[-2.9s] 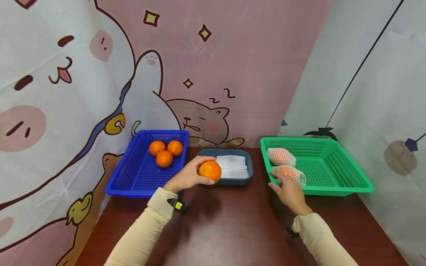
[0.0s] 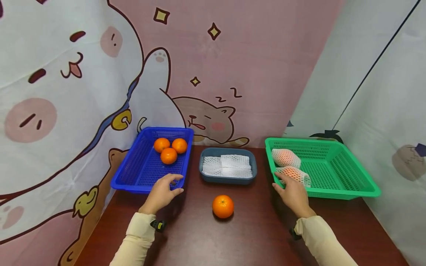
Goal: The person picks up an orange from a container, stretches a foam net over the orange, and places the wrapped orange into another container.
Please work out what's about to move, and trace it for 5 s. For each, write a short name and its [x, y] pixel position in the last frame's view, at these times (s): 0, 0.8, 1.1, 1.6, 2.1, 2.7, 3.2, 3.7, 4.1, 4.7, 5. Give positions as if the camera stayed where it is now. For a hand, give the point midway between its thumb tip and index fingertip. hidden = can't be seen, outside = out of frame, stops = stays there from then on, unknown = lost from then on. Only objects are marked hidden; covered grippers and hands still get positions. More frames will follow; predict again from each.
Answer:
white foam net: [235, 161] [235, 161] [235, 161] [228, 160] [228, 161] [227, 161] [226, 159] [230, 154] [234, 162] [225, 179] [224, 183]
left hand: [187, 183] [188, 184] [187, 184] [188, 184] [188, 184] [188, 184] [188, 184] [188, 184] [190, 182] [224, 181] [223, 180]
right hand: [279, 179] [252, 158] [240, 157] [231, 161] [232, 165] [233, 166] [234, 158] [240, 156] [245, 169] [237, 188] [235, 191]

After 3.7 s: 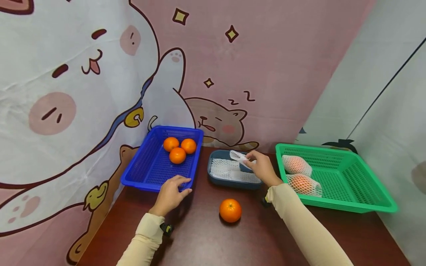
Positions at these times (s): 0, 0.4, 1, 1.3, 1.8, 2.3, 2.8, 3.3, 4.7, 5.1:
orange: [230, 211] [230, 211] [230, 211] [230, 211] [230, 211] [230, 211] [230, 211] [230, 211] [230, 208] [226, 199]
white foam net: [240, 157] [244, 167] [235, 183] [234, 187] [235, 192] [236, 196] [243, 197] [246, 198] [251, 194] [250, 195]
left hand: [196, 185] [199, 183] [234, 185] [232, 183] [237, 188] [242, 193] [245, 195] [248, 198] [238, 208] [233, 198]
right hand: [250, 161] [255, 174] [246, 193] [244, 196] [240, 185] [243, 192] [248, 196] [252, 194] stops

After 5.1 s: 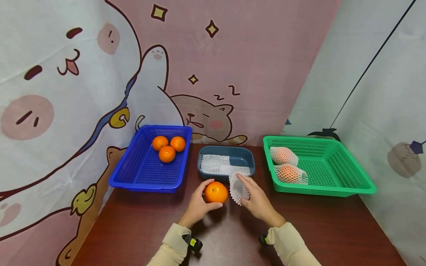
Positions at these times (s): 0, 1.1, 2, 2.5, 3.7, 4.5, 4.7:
orange: [216, 194] [230, 191] [223, 191] [220, 188] [216, 186] [220, 190] [216, 188]
white foam net: [238, 188] [230, 177] [227, 180] [226, 177] [222, 180] [219, 184] [219, 183]
left hand: [223, 192] [233, 189] [225, 189] [224, 187] [220, 184] stops
right hand: [244, 187] [237, 187] [239, 187] [237, 189] [230, 198] [236, 187] [232, 193]

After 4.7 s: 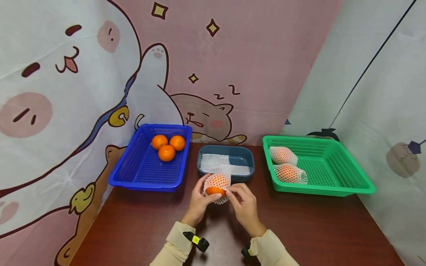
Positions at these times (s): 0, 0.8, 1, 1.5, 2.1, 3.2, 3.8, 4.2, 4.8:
orange: [216, 187] [216, 183] [220, 188] [226, 200] [228, 191] [226, 199] [230, 201] [229, 204] [230, 205]
white foam net: [218, 183] [218, 183] [221, 189] [226, 201] [226, 191] [224, 199] [228, 201] [227, 204] [228, 205]
left hand: [220, 184] [217, 183] [220, 187] [225, 199] [222, 186] [226, 196] [211, 189] [187, 183] [184, 183]
right hand: [232, 193] [227, 201] [233, 195] [232, 193] [230, 189] [228, 199] [232, 200] [231, 203] [232, 205]

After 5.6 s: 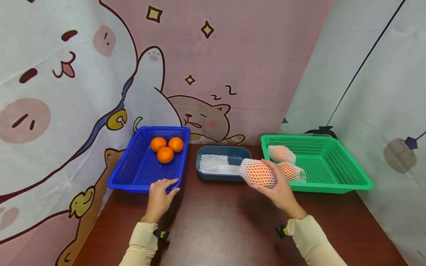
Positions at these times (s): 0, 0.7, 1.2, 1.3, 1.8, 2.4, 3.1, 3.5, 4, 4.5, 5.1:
orange: [260, 174] [298, 137] [306, 141] [306, 143] [305, 153] [300, 156] stops
white foam net: [258, 174] [296, 136] [305, 141] [304, 143] [304, 153] [300, 156] [304, 158] stops
right hand: [264, 173] [303, 135] [313, 138] [313, 140] [313, 149] [310, 150] [313, 133] [297, 125] [279, 159] [276, 173] [275, 175]

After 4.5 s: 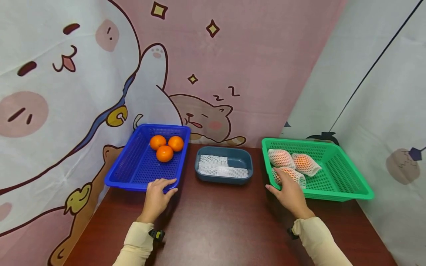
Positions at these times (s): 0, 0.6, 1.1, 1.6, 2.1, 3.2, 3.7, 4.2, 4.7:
orange: [164, 154] [164, 154] [164, 154] [164, 154] [166, 154] [170, 147] [186, 147] [209, 168] [219, 200]
left hand: [182, 185] [182, 185] [179, 172] [174, 141] [173, 146] [178, 147] [195, 148] [219, 170] [227, 201]

